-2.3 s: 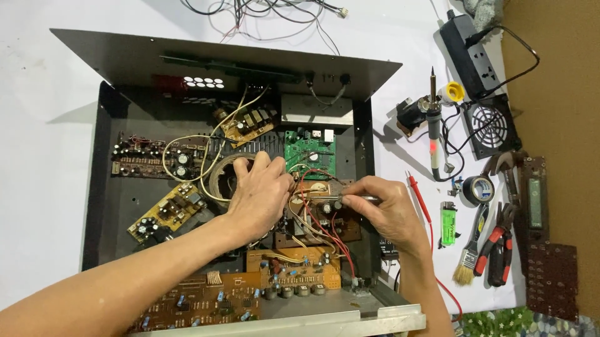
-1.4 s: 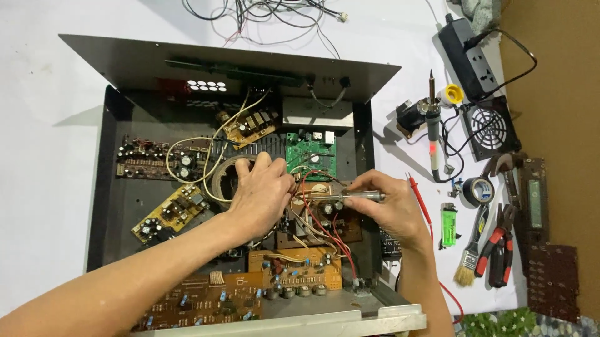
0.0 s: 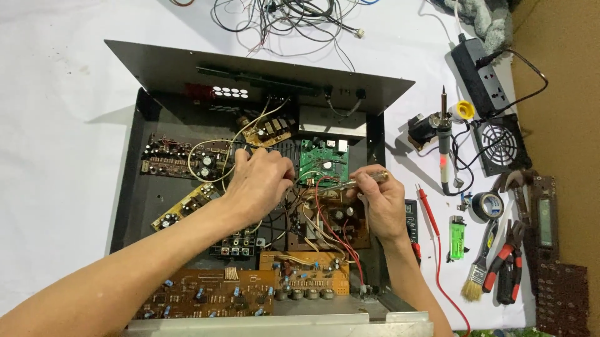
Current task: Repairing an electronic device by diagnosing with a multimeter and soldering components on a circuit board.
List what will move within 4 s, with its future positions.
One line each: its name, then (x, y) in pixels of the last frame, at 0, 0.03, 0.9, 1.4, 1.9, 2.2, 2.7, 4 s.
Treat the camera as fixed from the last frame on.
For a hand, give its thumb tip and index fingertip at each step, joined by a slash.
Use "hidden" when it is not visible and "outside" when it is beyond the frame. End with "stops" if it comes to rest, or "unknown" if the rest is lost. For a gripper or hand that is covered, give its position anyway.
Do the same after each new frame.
clear-handled tester screwdriver: (351, 183) (352, 183) (365, 184) (371, 183) (379, 181) (374, 180) (372, 184) (368, 189)
left hand: (290, 186)/(287, 180) (291, 187)/(288, 179) (303, 186)/(300, 186) (302, 183)/(301, 178) (296, 184)/(297, 182) (294, 185)/(295, 185) (293, 186)/(295, 185) (312, 212)/(305, 204)
right hand: (360, 173)/(351, 176) (361, 172)/(352, 176) (376, 170)/(369, 175) (384, 169)/(374, 174) (392, 168)/(383, 173) (387, 167)/(380, 172) (382, 168)/(375, 174) (372, 174)/(363, 187)

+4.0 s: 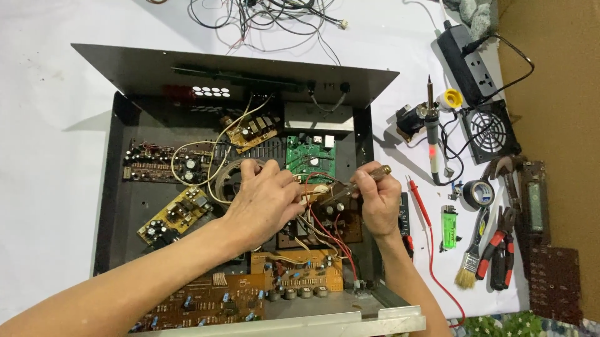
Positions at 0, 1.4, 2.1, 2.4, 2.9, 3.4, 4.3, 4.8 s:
clear-handled tester screwdriver: (356, 184) (346, 188) (345, 189) (360, 186) (364, 203) (365, 203) (369, 210) (363, 218)
left hand: (301, 211)/(293, 204) (297, 230)/(286, 217) (296, 220)/(292, 204) (294, 218)/(294, 205) (298, 232)/(295, 215) stops
right hand: (360, 170)/(351, 183) (345, 174)/(338, 185) (345, 176)/(336, 186) (367, 170)/(354, 181) (367, 189)/(359, 205) (368, 189)/(360, 203) (368, 197)/(361, 211) (359, 206)/(355, 219)

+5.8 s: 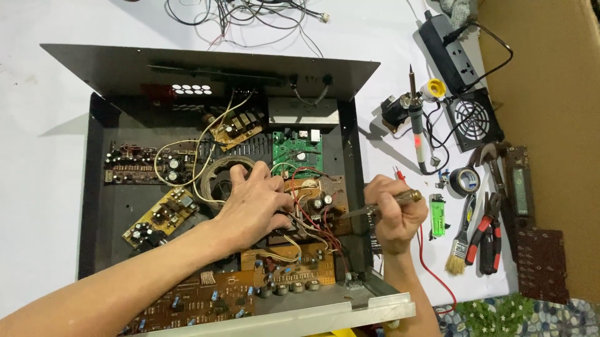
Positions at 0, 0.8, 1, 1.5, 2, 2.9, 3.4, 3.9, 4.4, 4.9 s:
clear-handled tester screwdriver: (377, 207) (357, 212) (359, 211) (362, 210) (364, 215) (351, 214) (344, 215) (368, 209) (358, 202) (356, 210)
right hand: (381, 194)/(370, 207) (348, 199)/(346, 213) (349, 201)/(348, 215) (352, 202)/(348, 217) (361, 210)/(354, 218) (341, 203)/(338, 217) (331, 210)/(328, 221) (368, 200)/(362, 214) (347, 193)/(347, 209) (344, 203)/(344, 218)

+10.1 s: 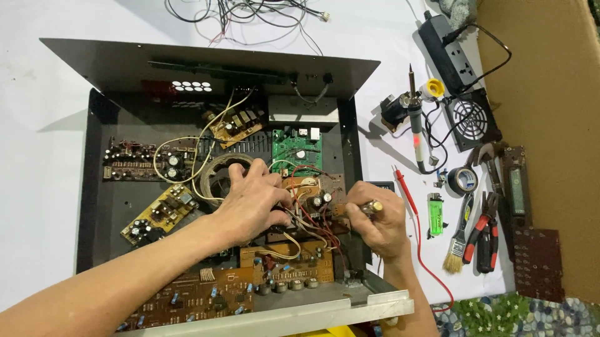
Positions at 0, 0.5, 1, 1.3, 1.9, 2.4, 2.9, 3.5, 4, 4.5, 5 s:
clear-handled tester screwdriver: (359, 211) (349, 216) (337, 215) (331, 211) (350, 212) (447, 237) (402, 239) stops
small paintbrush: (459, 236) (459, 236) (459, 236) (459, 236) (459, 236) (459, 236) (459, 236) (459, 236) (459, 236) (464, 232) (510, 243)
right hand: (348, 203)/(347, 218) (342, 211)/(338, 220) (326, 210)/(322, 217) (324, 205)/(318, 209) (340, 205)/(336, 214) (439, 235)/(438, 226) (419, 240)/(401, 220) (432, 221)/(427, 215) (482, 223)/(480, 219) (455, 224)/(466, 225) (504, 238)/(514, 227)

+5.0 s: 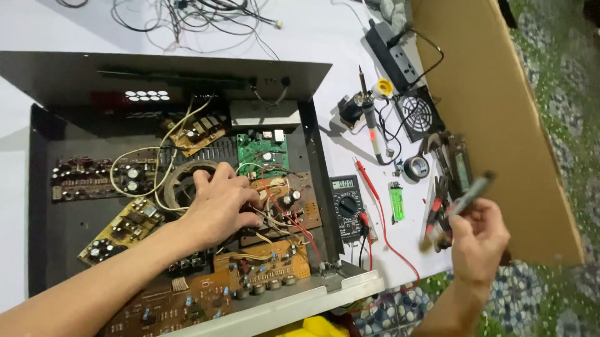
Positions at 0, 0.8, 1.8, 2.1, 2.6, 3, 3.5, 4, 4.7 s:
small paintbrush: (456, 211) (347, 180) (322, 159) (318, 158) (323, 154) (290, 150) (286, 146) (303, 144) (311, 143)
right hand: (455, 214)/(462, 203) (361, 188)/(357, 188) (327, 167)/(324, 168) (323, 168)/(318, 169) (343, 160)/(336, 160) (306, 155)/(301, 151) (308, 155)/(299, 153) (323, 149)/(314, 144) (329, 146)/(326, 140)

